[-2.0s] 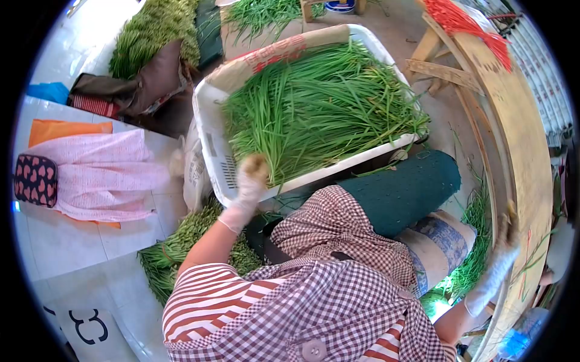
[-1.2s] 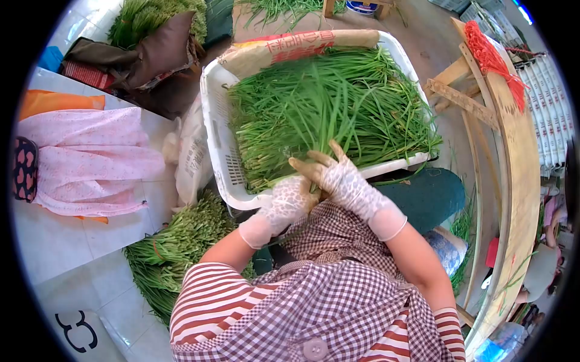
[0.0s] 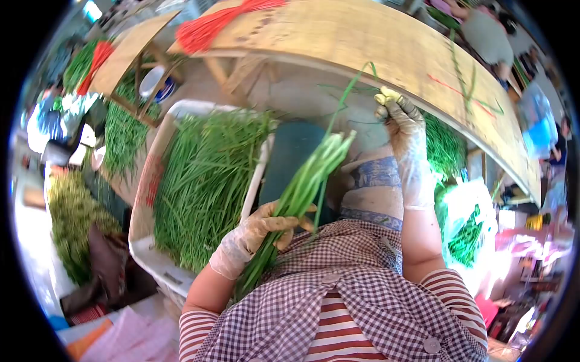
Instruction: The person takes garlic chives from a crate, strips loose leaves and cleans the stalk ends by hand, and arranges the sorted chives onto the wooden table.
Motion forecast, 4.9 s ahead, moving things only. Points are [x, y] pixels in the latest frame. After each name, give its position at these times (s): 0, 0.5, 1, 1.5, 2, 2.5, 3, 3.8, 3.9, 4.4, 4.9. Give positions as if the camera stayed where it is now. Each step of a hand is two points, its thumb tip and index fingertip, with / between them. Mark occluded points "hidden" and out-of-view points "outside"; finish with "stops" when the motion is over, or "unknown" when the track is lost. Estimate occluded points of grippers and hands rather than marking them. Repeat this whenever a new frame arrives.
small bunch of garlic chives: [295, 201] [347, 188] [333, 173] [319, 179] [331, 192] [329, 193] [330, 195] [320, 190] [319, 188] [325, 191] [328, 197]
left hand: [293, 226]/[306, 215] [347, 183]/[355, 195] [324, 169]/[342, 170] [321, 199]/[325, 192] [332, 210]/[337, 198] [324, 212]/[331, 203] [326, 208]/[334, 203] [312, 187]/[330, 201] [310, 185]/[329, 199] [321, 184]/[333, 193] [322, 190]/[336, 204]
right hand: [386, 108]/[380, 97] [406, 130]/[402, 125] [385, 157]/[378, 149] [419, 146]/[422, 139] [395, 153]/[384, 146] [397, 163]/[392, 155] [410, 154]/[394, 147] [431, 140]/[436, 133] [429, 142]/[435, 132] [384, 148]/[386, 136] [372, 162]/[368, 154]

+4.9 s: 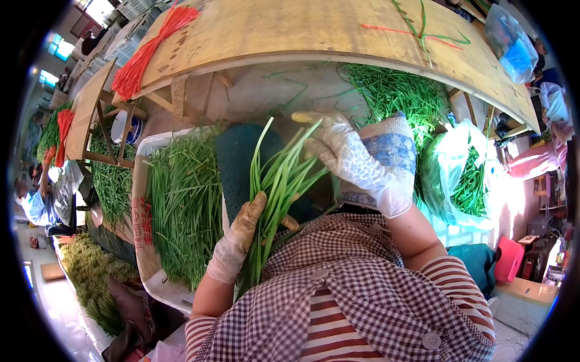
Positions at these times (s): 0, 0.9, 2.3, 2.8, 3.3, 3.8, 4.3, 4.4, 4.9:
small bunch of garlic chives: [276, 195] [280, 192] [250, 99] [255, 27] [279, 36] [278, 35] [280, 32] [282, 33] [249, 17]
left hand: [262, 192]/[291, 198] [266, 193]/[293, 198] [191, 160]/[177, 123] [265, 50]/[279, 54] [296, 77]/[295, 71] [311, 73]/[308, 66] [317, 69]/[308, 59] [316, 71]/[306, 63] [280, 33]/[277, 33]
right hand: [311, 144]/[306, 136] [299, 156]/[304, 137] [315, 80]/[318, 71] [289, 47]/[264, 76] [320, 75]/[325, 71] [321, 81]/[321, 81] [325, 79]/[327, 83] [321, 81]/[323, 87] [358, 79]/[355, 85]

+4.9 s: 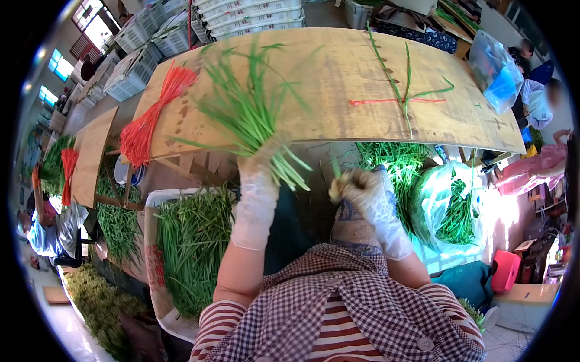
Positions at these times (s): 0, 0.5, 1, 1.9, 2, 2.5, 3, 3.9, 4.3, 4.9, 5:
small bunch of garlic chives: [249, 118] [285, 113] [292, 115] [289, 124] [287, 124] [285, 121] [265, 129] [394, 84] [389, 75] stops
single forked garlic chive stalk: [403, 100] [403, 100] [389, 55] hidden hidden hidden hidden hidden hidden hidden hidden
left hand: [278, 138]/[275, 132] [313, 141]/[317, 139] [308, 143]/[324, 141] [315, 162]/[323, 159] [308, 161]/[319, 158] [309, 155]/[321, 154] [319, 160]/[323, 151] [379, 103]/[381, 98] [373, 98]/[374, 99] [190, 256]/[175, 250] [192, 238]/[175, 229]
right hand: [344, 179]/[341, 181] [337, 151]/[343, 125] [394, 81]/[400, 80] [327, 148]/[325, 153] [326, 154]/[327, 153] [325, 170]/[335, 161] [330, 170]/[337, 143] [424, 112]/[423, 115] [411, 115]/[418, 111] [272, 204]/[270, 184] [251, 218]/[244, 199]

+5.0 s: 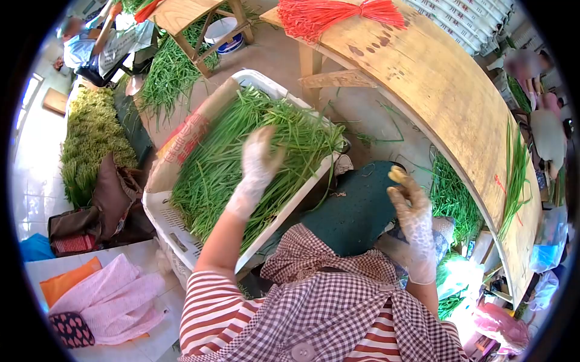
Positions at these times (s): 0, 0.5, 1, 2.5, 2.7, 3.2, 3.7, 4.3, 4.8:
thick bunch of garlic chives: hidden [269, 148] [269, 148] [266, 160] [251, 161] [255, 158] [274, 159] [273, 157] [278, 155]
left hand: [280, 149]/[271, 126] [282, 192]/[257, 150] [276, 173]/[256, 140] [261, 181]/[254, 164] [242, 185]/[240, 175] [254, 189]/[239, 167] [280, 137]/[272, 129] [276, 155]/[267, 143] [273, 142]/[270, 125]
right hand: [391, 192]/[399, 170] [312, 160]/[305, 125] [433, 172]/[436, 162] [339, 166]/[341, 155] [320, 167]/[324, 155] [273, 158]/[292, 136] [301, 160]/[318, 147] [294, 149]/[303, 140] [307, 158]/[318, 147]

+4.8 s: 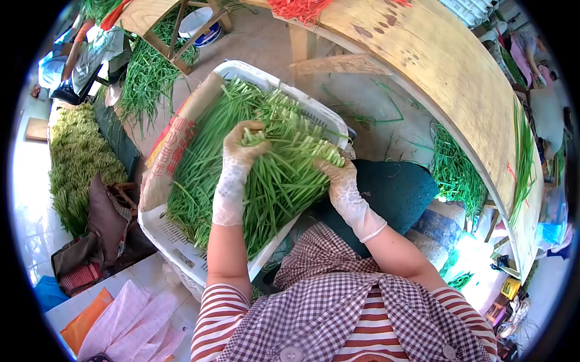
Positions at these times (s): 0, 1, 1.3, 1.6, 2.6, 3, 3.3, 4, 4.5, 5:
thick bunch of garlic chives: [285, 170] [288, 172] [289, 181] [285, 197] hidden [507, 126] [510, 197] hidden hidden hidden
left hand: [272, 146]/[267, 126] [286, 136]/[283, 127] [281, 130]/[277, 122] [299, 132]/[296, 124] [272, 209]/[286, 195] [408, 183]/[413, 170] [485, 149]/[486, 144] unknown
right hand: [314, 160]/[323, 143] [309, 152]/[316, 142] [317, 159]/[323, 140] [300, 185]/[298, 166] unknown

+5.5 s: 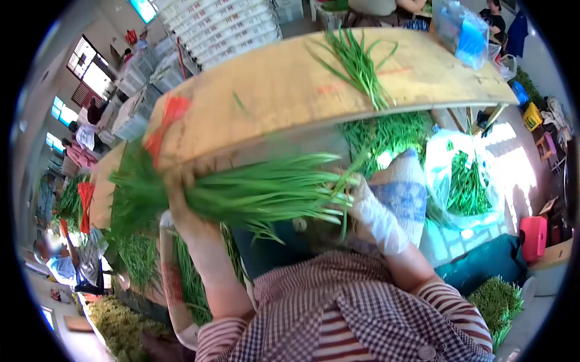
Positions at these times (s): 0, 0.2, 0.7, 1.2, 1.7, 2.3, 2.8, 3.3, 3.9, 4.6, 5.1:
thick bunch of garlic chives: [236, 192] [250, 199] [258, 189] [251, 199] [251, 201] [266, 201] [214, 194] [240, 197] [251, 184] [245, 172] [230, 184]
left hand: [180, 163]/[192, 158] [180, 172]/[188, 186] [191, 185]/[202, 200] [184, 198]/[195, 206] [183, 189]/[193, 200] [204, 173]/[210, 187] [171, 202]/[176, 194] [182, 198]/[187, 200] [194, 194]/[201, 193] [192, 192]/[198, 186] [197, 193]/[199, 184]
right hand: [318, 190]/[314, 174] [323, 196]/[316, 187] [315, 184]/[314, 178] [338, 168]/[331, 160] [349, 146]/[341, 142] [331, 196]/[318, 191] [394, 140]/[380, 138] [315, 169]/[308, 157] [306, 190]/[303, 173] [304, 175]/[299, 172] [358, 149]/[356, 146]

